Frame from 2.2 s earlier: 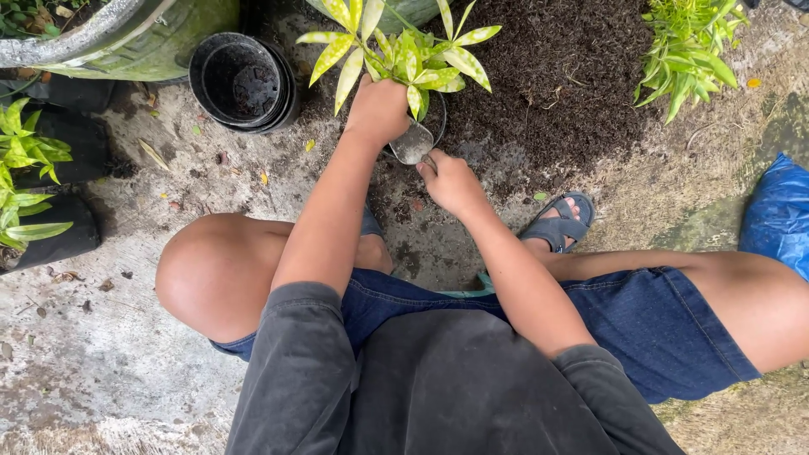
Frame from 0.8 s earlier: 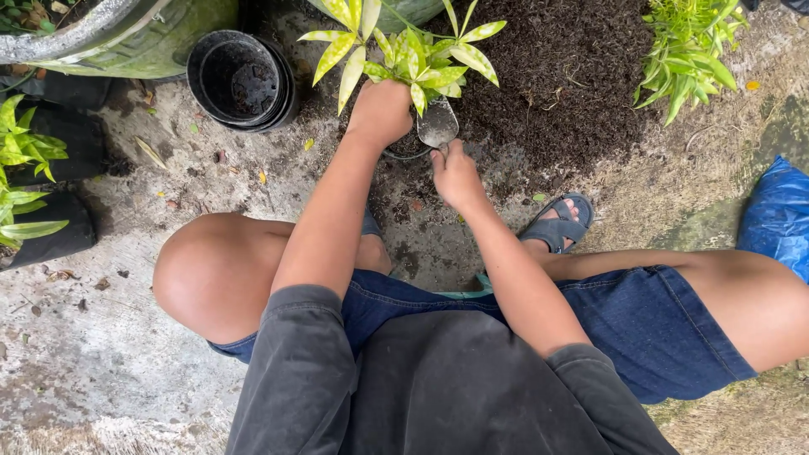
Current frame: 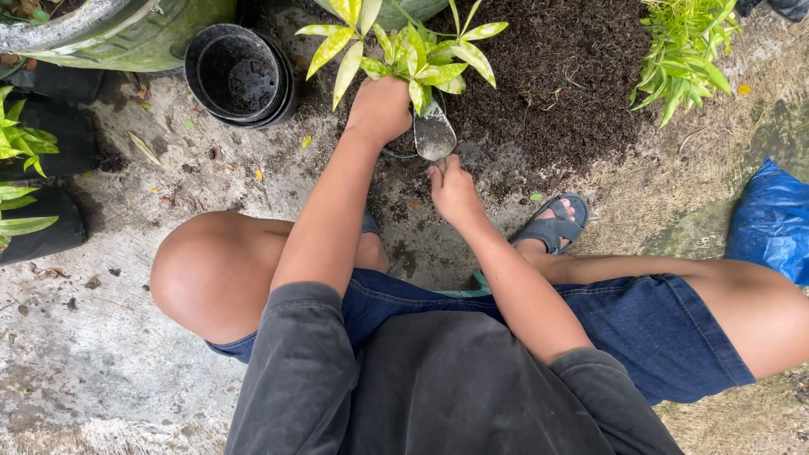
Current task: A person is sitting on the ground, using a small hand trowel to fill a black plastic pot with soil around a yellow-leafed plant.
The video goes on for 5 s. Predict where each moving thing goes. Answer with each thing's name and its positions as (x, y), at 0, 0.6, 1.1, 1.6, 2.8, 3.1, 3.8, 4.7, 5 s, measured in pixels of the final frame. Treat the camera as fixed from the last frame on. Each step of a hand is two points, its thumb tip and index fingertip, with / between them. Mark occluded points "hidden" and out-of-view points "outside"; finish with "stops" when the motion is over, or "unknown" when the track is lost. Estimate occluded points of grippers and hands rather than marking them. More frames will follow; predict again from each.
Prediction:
metal hand trowel: (436, 142) (471, 124) (461, 127) (461, 131) (484, 159) (490, 150) (485, 152) (479, 192) (488, 178)
yellow-leafed plant: (402, 54) (396, 54) (396, 55) (394, 56) (394, 58) (389, 59) (388, 86) stops
left hand: (390, 111)/(393, 111) (394, 109)/(398, 107) (394, 109)/(397, 107) (392, 110)/(396, 108) (386, 115)/(393, 116) (390, 115)/(402, 106) (418, 184)/(416, 187) (411, 166)/(408, 172) (422, 147)/(425, 146)
right hand: (435, 169)/(443, 170) (464, 159)/(471, 149) (461, 163)/(467, 155) (458, 167)/(466, 159) (477, 194)/(485, 195) (477, 187)/(486, 187) (479, 185)/(486, 187) (490, 221)/(491, 224) (493, 207)/(492, 210)

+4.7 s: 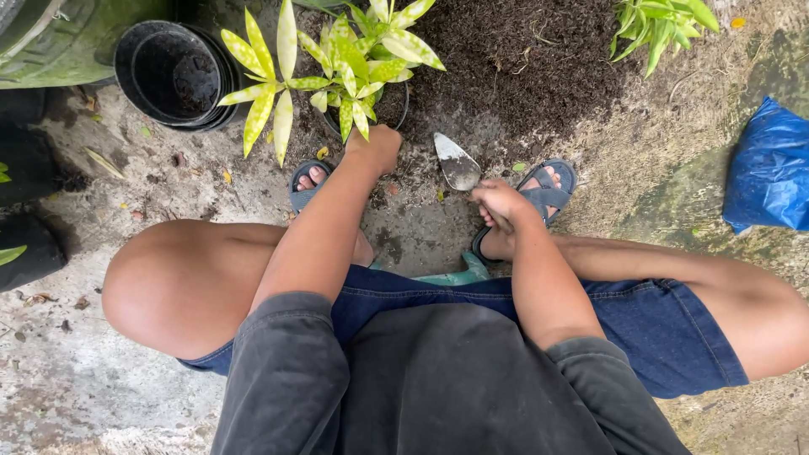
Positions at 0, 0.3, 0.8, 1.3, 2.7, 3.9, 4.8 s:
metal hand trowel: (460, 169) (468, 153) (450, 110) (459, 124) (431, 120) (416, 112) (415, 112)
yellow-leafed plant: (339, 73) (339, 73) (340, 78) (337, 58) (339, 49) (341, 44) (331, 54)
left hand: (384, 151)/(382, 158) (392, 130)/(396, 128) (379, 133)/(381, 117) (367, 107)/(359, 117) (355, 102)/(371, 102) (369, 104)/(387, 85) (370, 89)/(375, 82)
right hand: (474, 200)/(476, 202) (477, 184)/(477, 187) (444, 133)/(453, 134) (459, 150)/(463, 150) (439, 157)/(443, 142) (421, 139)/(420, 150) (421, 138)/(420, 150)

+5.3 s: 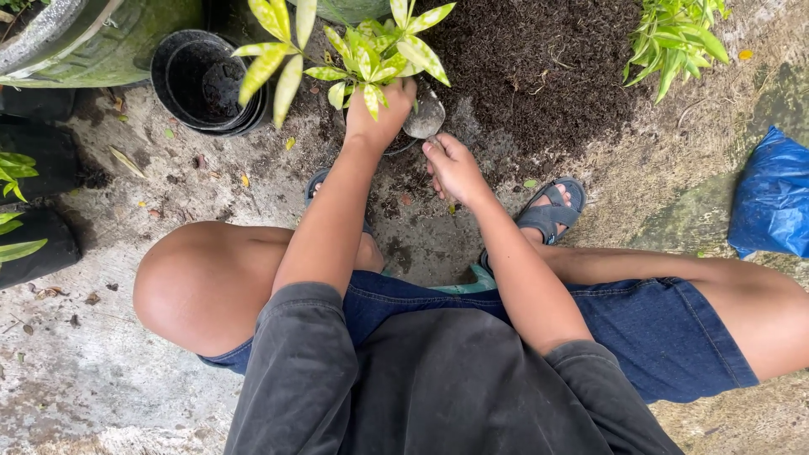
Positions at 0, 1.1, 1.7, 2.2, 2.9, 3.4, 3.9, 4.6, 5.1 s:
right hand: (428, 144)/(427, 156) (431, 138)/(429, 141) (431, 141)/(431, 144) (428, 141)/(431, 143) (430, 146)/(436, 147) (442, 144)/(443, 150) (444, 143)/(445, 140) (443, 153)/(448, 135) (430, 146)/(426, 149)

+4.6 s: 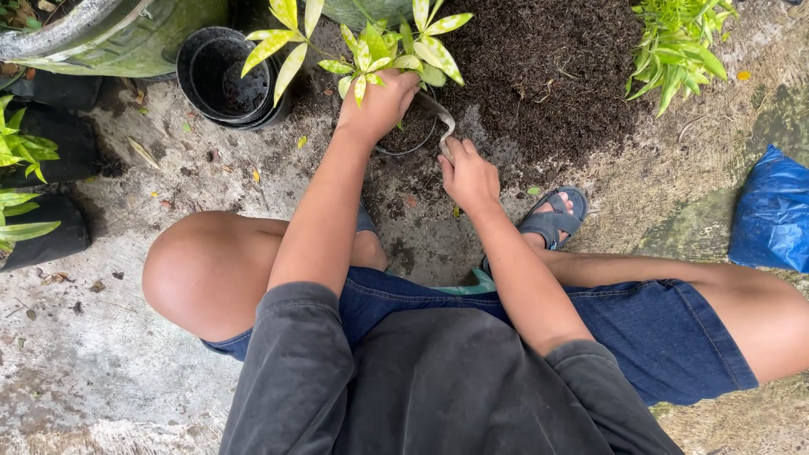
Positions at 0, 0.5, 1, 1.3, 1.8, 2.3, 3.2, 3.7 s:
metal hand trowel: (442, 121) (426, 122) (435, 121) (456, 123) (440, 185) (458, 131) (480, 142) (479, 153)
yellow-leafed plant: (362, 51) (359, 53) (365, 61) (376, 82) (376, 82) (376, 82) (370, 94) (375, 77)
left hand: (408, 89)/(406, 89) (405, 90)/(409, 83) (407, 121)/(398, 123) (398, 171)/(393, 171) (406, 186)/(402, 187) (361, 157)/(362, 160) (376, 150)/(379, 161) (394, 126)/(390, 117)
right hand: (448, 159)/(453, 141) (436, 151)/(432, 154) (441, 149)/(437, 159) (462, 146)/(455, 155) (456, 205)/(456, 212) (460, 151)/(458, 160) (491, 170)/(493, 169) (501, 186)/(503, 178)

